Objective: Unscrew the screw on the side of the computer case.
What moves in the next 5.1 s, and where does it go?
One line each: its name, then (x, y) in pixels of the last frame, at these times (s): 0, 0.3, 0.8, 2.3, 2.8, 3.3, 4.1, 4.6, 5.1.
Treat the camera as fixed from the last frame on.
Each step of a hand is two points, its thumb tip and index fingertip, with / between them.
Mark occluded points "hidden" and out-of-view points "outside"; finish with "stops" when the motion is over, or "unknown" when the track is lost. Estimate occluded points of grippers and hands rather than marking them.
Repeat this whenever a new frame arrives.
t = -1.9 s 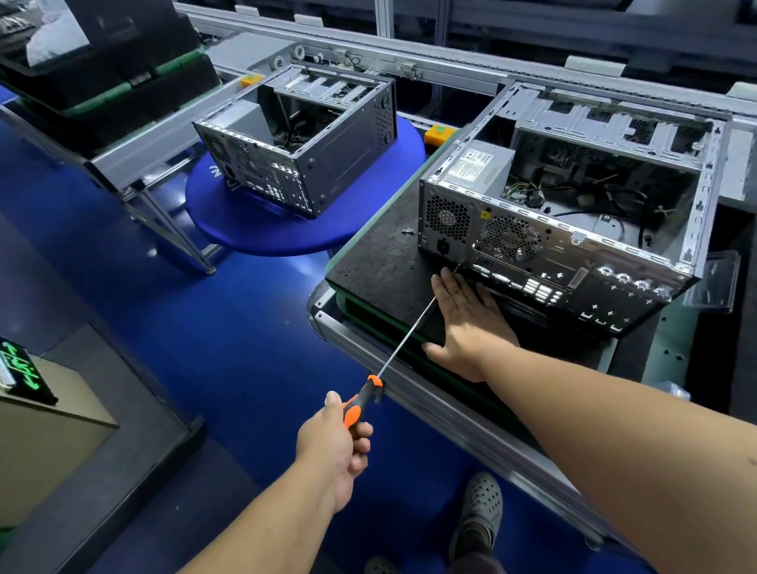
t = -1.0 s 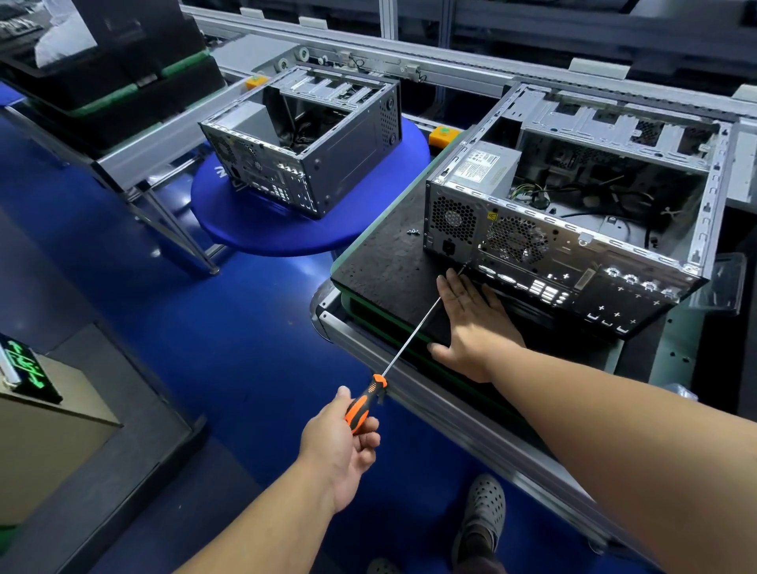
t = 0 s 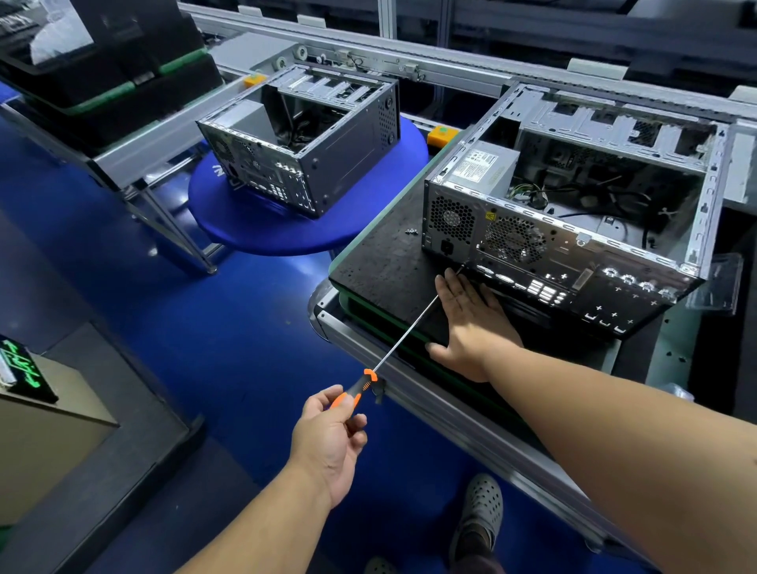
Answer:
long screwdriver with orange and black handle: (368, 379) (371, 381) (367, 378) (366, 378) (368, 377) (356, 381) (337, 396) (296, 337) (281, 322)
left hand: (350, 399)/(349, 390) (334, 388)/(356, 399) (334, 389)/(351, 394) (342, 394)/(354, 389) (344, 394)/(356, 389) (332, 398)/(346, 392) (307, 411)/(323, 407) (283, 366)/(292, 357) (271, 348)/(279, 341)
right hand: (425, 341)/(442, 275) (425, 342)/(442, 274) (425, 342)/(442, 274) (426, 338)/(443, 276) (426, 338)/(444, 275) (436, 319)/(452, 270) (476, 299)/(472, 299) (386, 254)/(394, 252) unknown

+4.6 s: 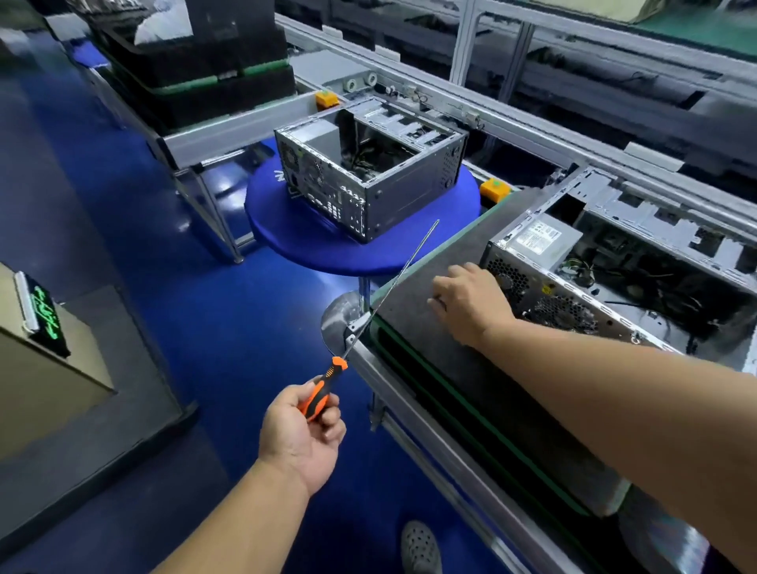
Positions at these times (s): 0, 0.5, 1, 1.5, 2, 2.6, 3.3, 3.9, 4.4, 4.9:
long screwdriver with orange and black handle: (337, 366) (324, 346) (347, 338) (367, 378) (406, 405) (425, 424) (439, 419) (444, 421) (437, 423) (431, 414)
left hand: (319, 392)/(330, 384) (310, 370)/(319, 364) (331, 362)/(342, 352) (341, 397)/(355, 389) (378, 424)/(391, 415) (401, 449)/(410, 437) (405, 444)/(426, 437) (406, 430)/(430, 433) (408, 429)/(421, 441) (387, 420)/(405, 432)

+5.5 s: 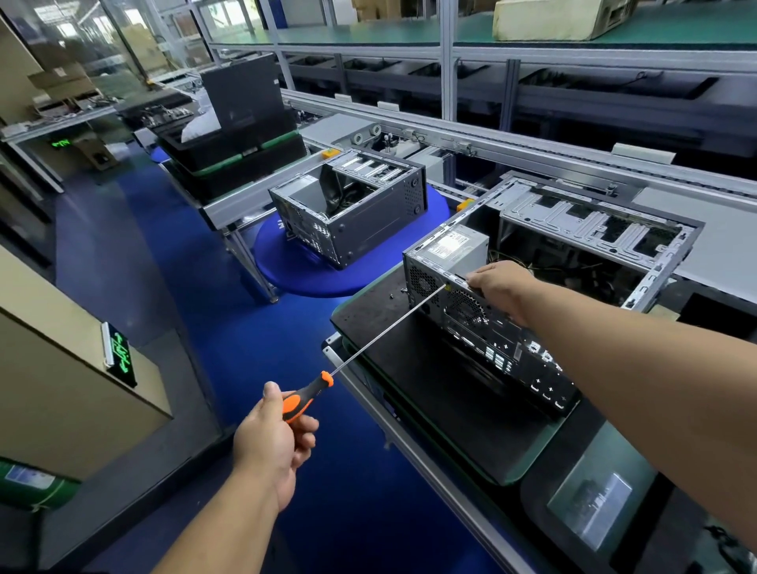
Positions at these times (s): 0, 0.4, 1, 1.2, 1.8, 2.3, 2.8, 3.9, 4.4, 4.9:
left hand: (270, 384)/(301, 395) (281, 390)/(296, 393) (281, 397)/(299, 395) (270, 385)/(298, 398) (280, 392)/(301, 394) (274, 388)/(299, 397) (271, 386)/(298, 396) (267, 384)/(297, 394) (267, 381)/(291, 393) (274, 387)/(288, 391)

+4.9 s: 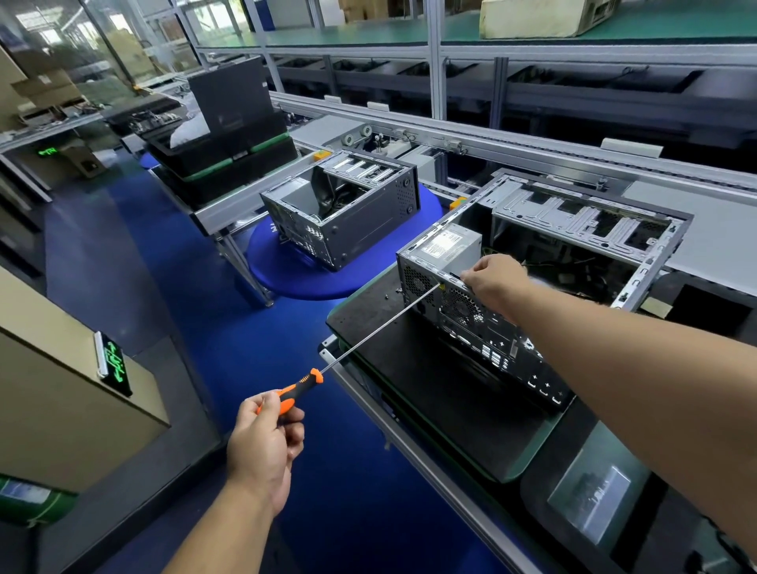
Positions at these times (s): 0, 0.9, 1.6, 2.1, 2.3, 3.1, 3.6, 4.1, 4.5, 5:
right hand: (464, 273)/(473, 286) (450, 290)/(444, 279) stops

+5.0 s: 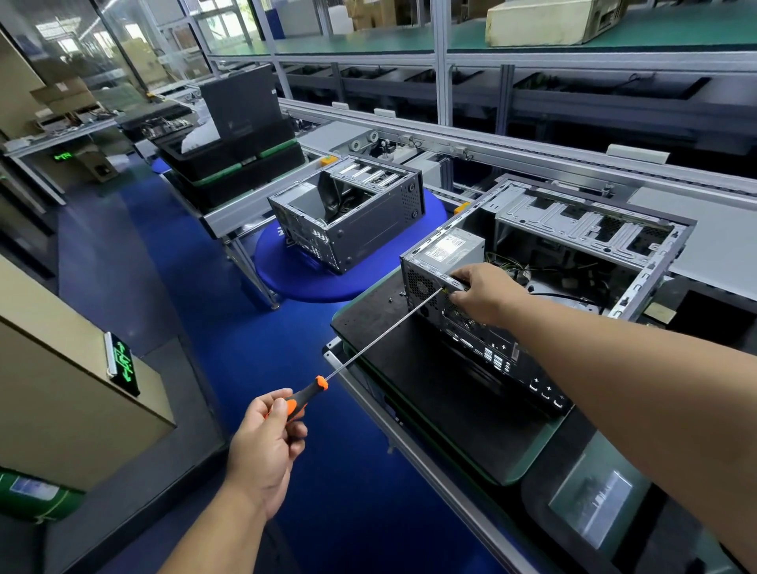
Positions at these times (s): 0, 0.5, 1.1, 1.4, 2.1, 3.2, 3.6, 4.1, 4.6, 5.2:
long screwdriver with orange and black handle: (318, 385) (319, 385) (318, 383) (317, 381) (298, 404) (353, 423) (354, 423) (358, 426) (365, 432) (352, 415)
left hand: (281, 402)/(295, 396) (281, 390)/(297, 403) (282, 388)/(296, 400) (281, 385)/(295, 398) (260, 415)/(275, 433) (315, 431)/(333, 439) (317, 433)/(334, 441) (341, 455)/(344, 436) (329, 438)/(362, 457) (326, 437)/(331, 424)
right hand: (452, 293)/(447, 285) (453, 293)/(449, 276) (436, 293)/(423, 288) (429, 287)/(424, 278) (450, 336)/(443, 333) (469, 321)/(455, 313) (472, 319)/(457, 315) (472, 320)/(457, 314) (468, 322)/(455, 317) (465, 315)/(460, 315)

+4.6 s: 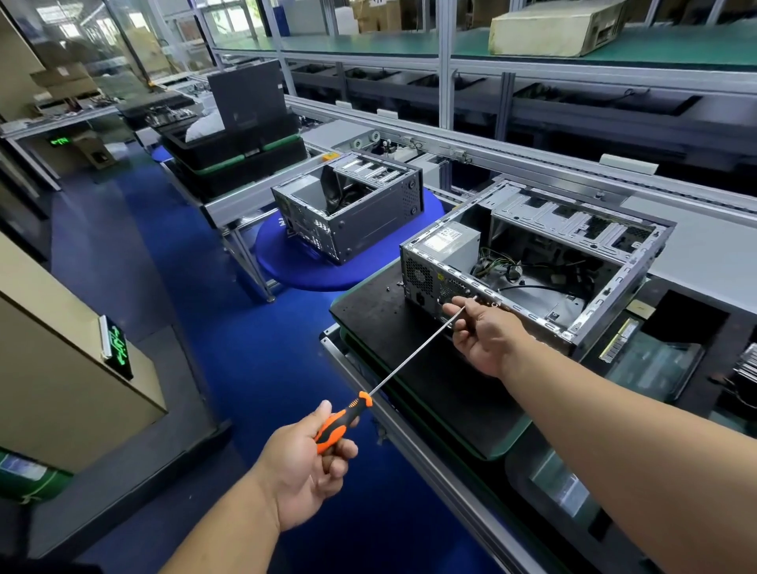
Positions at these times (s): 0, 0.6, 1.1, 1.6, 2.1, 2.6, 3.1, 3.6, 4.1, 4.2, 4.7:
long screwdriver with orange and black handle: (362, 402) (351, 385) (350, 384) (354, 393) (352, 386) (355, 392) (353, 389) (351, 386) (348, 379) (348, 379) (353, 392)
left hand: (328, 406)/(358, 425) (325, 405)/(331, 391) (340, 407)/(329, 388) (338, 416)/(341, 397) (337, 403)/(333, 389) (330, 393)/(341, 406) (344, 419)/(342, 397) (320, 384)/(337, 391) (328, 410)/(327, 389) (327, 405)/(327, 389) (316, 392)/(341, 416)

